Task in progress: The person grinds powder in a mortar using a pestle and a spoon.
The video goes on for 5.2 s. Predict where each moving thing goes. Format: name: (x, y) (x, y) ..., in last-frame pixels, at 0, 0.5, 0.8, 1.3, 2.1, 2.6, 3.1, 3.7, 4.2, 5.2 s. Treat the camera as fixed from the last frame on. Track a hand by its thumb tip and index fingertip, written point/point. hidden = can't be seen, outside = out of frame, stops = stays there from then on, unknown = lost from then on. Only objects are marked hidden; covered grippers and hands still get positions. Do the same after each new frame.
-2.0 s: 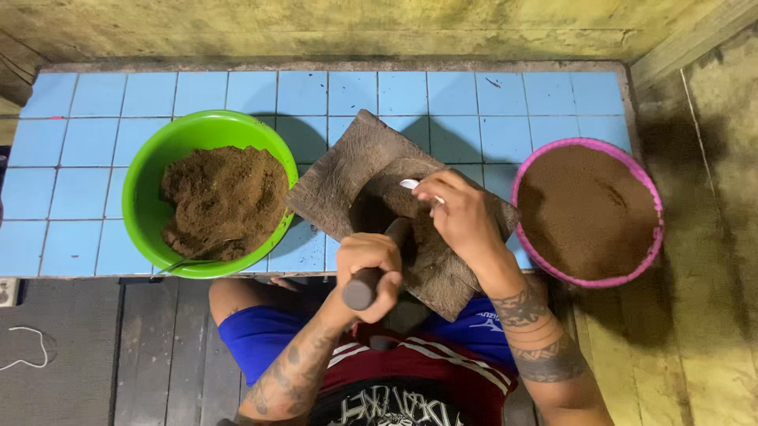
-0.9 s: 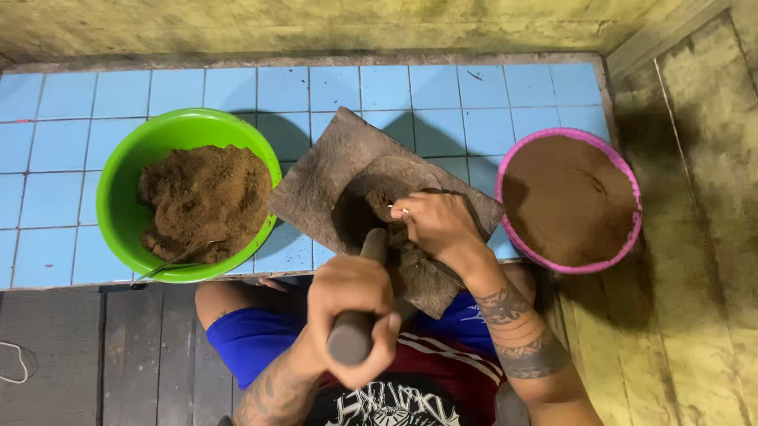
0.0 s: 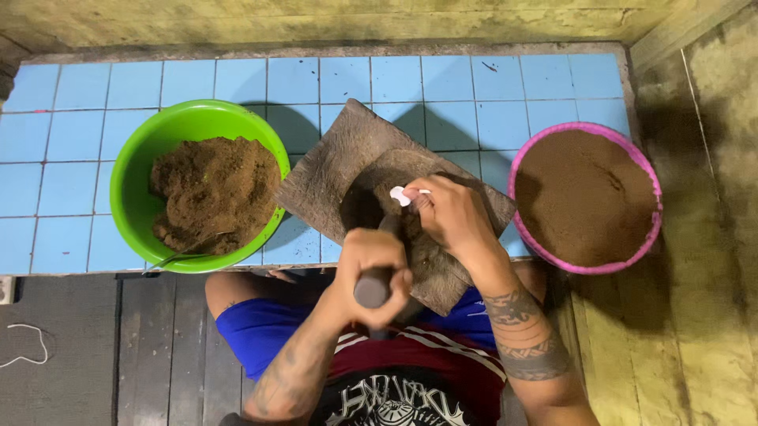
wooden pestle: (383, 246) (363, 283) (379, 247) (362, 286) (366, 286) (382, 252) (371, 287) (372, 265) (384, 251) (363, 258)
white plastic spoon: (406, 194) (411, 191) (419, 185) (405, 203) (400, 203) (413, 188) (403, 187) (408, 210) (401, 197) (396, 206)
left hand: (410, 276)/(396, 290) (393, 344)/(366, 367) (407, 251)/(391, 270) (391, 331)/(364, 350) (387, 352)/(362, 368) (407, 282)/(392, 297) (397, 354)/(373, 375) (397, 287)/(380, 306) (411, 281)/(392, 292) (386, 289)/(367, 308)
right hand: (409, 190)/(407, 195) (412, 185)/(414, 192) (420, 178)/(422, 184) (405, 197)/(406, 206) (408, 197)/(400, 201) (422, 190)/(412, 193) (414, 191)/(399, 192) (419, 215)/(412, 214) (436, 214)/(403, 208) (420, 211)/(396, 211)

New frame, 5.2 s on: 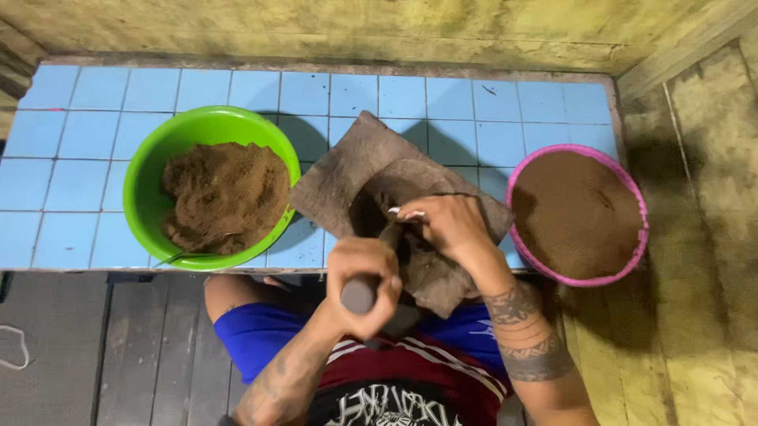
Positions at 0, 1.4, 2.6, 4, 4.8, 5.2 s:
wooden pestle: (379, 251) (386, 241) (368, 288) (390, 274) (376, 267) (390, 245)
white plastic spoon: (402, 212) (421, 188) (398, 202) (404, 212) (409, 222) (410, 199)
left hand: (400, 279)/(381, 298) (403, 255)/(384, 274) (382, 374)/(359, 382) (429, 306)/(395, 326) (396, 300)/(371, 324) (410, 279)/(394, 289)
right hand: (425, 217)/(402, 216) (428, 184)/(420, 187) (408, 206)/(399, 202) (417, 216)/(400, 216) (415, 228)/(407, 233) (411, 193)/(409, 198)

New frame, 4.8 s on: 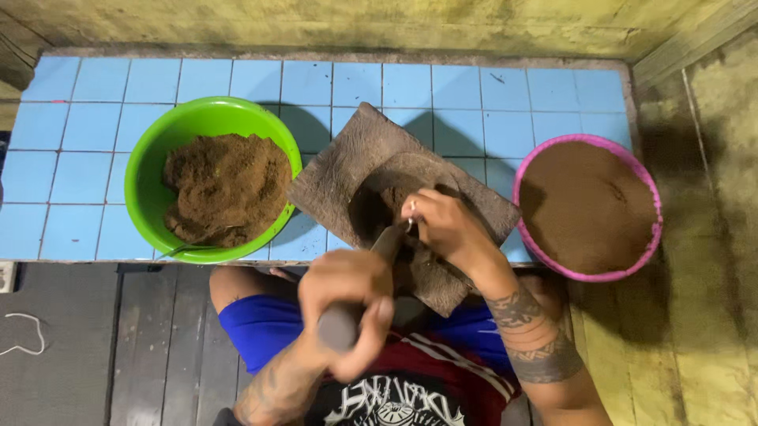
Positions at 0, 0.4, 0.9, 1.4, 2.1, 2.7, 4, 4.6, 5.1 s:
wooden pestle: (372, 265) (390, 240) (383, 284) (397, 243) (390, 238) (393, 239) (393, 276) (381, 248) (391, 246)
white plastic spoon: (411, 215) (412, 192) (414, 193) (409, 201) (404, 204) (428, 181) (408, 196) (417, 204) (397, 205)
left hand: (391, 300)/(366, 323) (410, 276)/(393, 285) (395, 388)/(360, 387) (421, 276)/(395, 291) (408, 260)/(390, 282) (412, 256)/(397, 278) (417, 343)/(387, 362) (401, 274)/(382, 300) (409, 281)/(387, 294)
right hand: (418, 221)/(409, 227) (413, 186)/(411, 190) (417, 192)/(419, 190) (434, 208)/(408, 204) (423, 215)/(401, 207) (437, 180)/(427, 187) (424, 195)/(412, 206) (415, 201)/(418, 214) (416, 215)/(405, 213)

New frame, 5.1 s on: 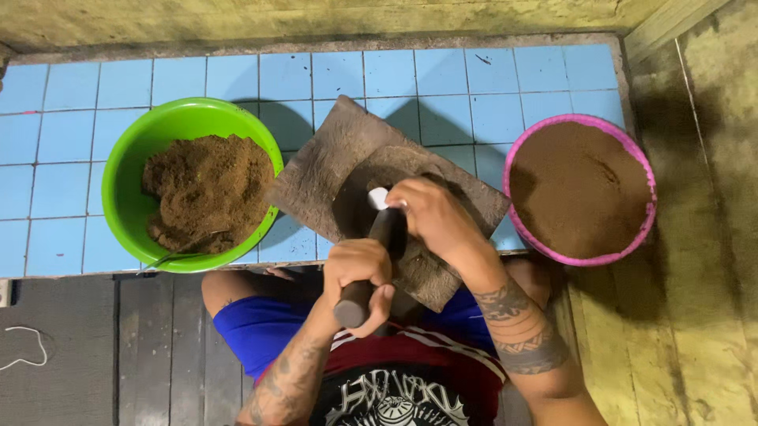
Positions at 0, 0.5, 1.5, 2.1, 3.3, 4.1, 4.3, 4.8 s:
wooden pestle: (374, 248) (357, 300) (363, 240) (354, 286) (375, 249) (361, 246) (340, 298) (375, 245)
white plastic spoon: (385, 200) (411, 176) (413, 180) (396, 199) (410, 190) (401, 201) (408, 181) (416, 176)
left hand: (394, 284)/(373, 297) (369, 423)/(338, 413) (378, 249)/(365, 270) (375, 357)/(347, 367) (400, 271)/(384, 292) (385, 259)/(368, 275) (366, 364)/(340, 379) (401, 271)/(381, 287)
right hand: (405, 210)/(393, 208) (442, 191)/(409, 187) (418, 173)/(409, 177) (414, 203)/(392, 210) (416, 192)/(405, 199) (398, 213)/(384, 205) (419, 184)/(409, 191) (428, 175)/(416, 176)

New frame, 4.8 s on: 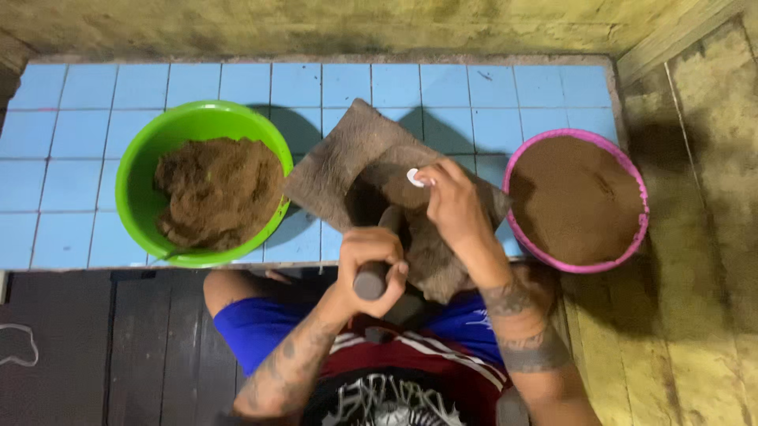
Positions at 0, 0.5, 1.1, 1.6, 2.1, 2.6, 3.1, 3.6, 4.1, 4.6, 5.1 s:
wooden pestle: (383, 238) (373, 275) (376, 269) (373, 237) (372, 258) (374, 264) (375, 234) (372, 268) (368, 246) (380, 237) (365, 269)
white plastic spoon: (419, 179) (400, 195) (393, 196) (417, 181) (410, 194) (400, 184) (415, 183) (392, 205) (398, 202) (415, 182) (384, 210)
left hand: (407, 263)/(387, 279) (407, 346)/(379, 356) (405, 323)/(376, 338) (391, 254)/(371, 273) (392, 308)/(367, 325) (398, 315)/(373, 340) (396, 248)/(380, 270) (398, 325)/(367, 337) (393, 267)/(373, 290) (403, 260)/(387, 278) (387, 336)/(360, 349)
right hand: (430, 178)/(419, 179) (414, 199)/(398, 195) (412, 198)/(395, 200) (431, 183)/(415, 181) (423, 189)/(410, 191) (410, 192)/(397, 194) (418, 182)/(416, 186) (410, 205)/(393, 213) (416, 211)/(398, 211) (419, 178)/(417, 190) (394, 210)/(382, 214)

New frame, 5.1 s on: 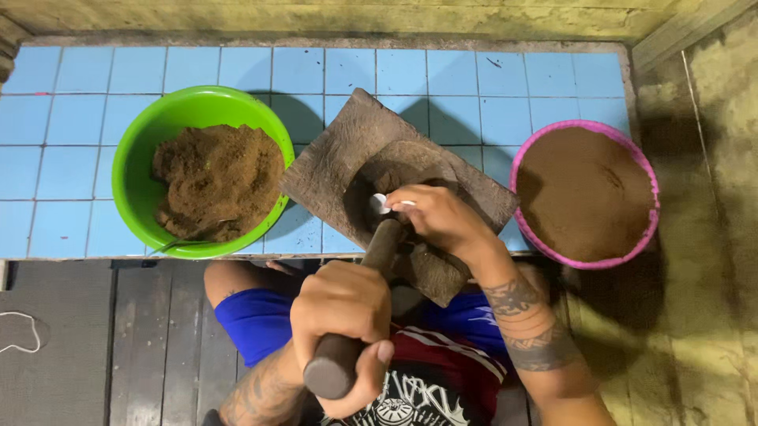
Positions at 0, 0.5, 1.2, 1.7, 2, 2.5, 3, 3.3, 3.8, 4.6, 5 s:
wooden pestle: (371, 271) (380, 238) (389, 232) (389, 243) (389, 249) (380, 283) (364, 241) (371, 254) (377, 269) (383, 266) (386, 239)
white plastic spoon: (388, 204) (407, 195) (407, 187) (423, 175) (405, 209) (399, 196) (414, 185) (421, 182) (405, 196) (407, 195) hidden
left hand: (394, 344)/(364, 355) (399, 253)/(383, 275) (414, 273)/(397, 284) (411, 274)/(386, 291) (399, 282)/(375, 300) (404, 366)/(372, 377) (377, 248)/(359, 270) (390, 300)/(370, 320) (400, 329)/(374, 344) (408, 326)/(379, 337) (407, 268)/(386, 289)
right hand: (399, 204)/(387, 207) (428, 205)/(405, 200) (420, 188)/(412, 190) (448, 190)/(423, 183) (407, 217)/(409, 223) (410, 202)/(393, 201) (427, 206)/(411, 206) (422, 178)/(422, 186) (421, 202)/(401, 199) (409, 184)/(410, 207) (421, 184)/(418, 200)

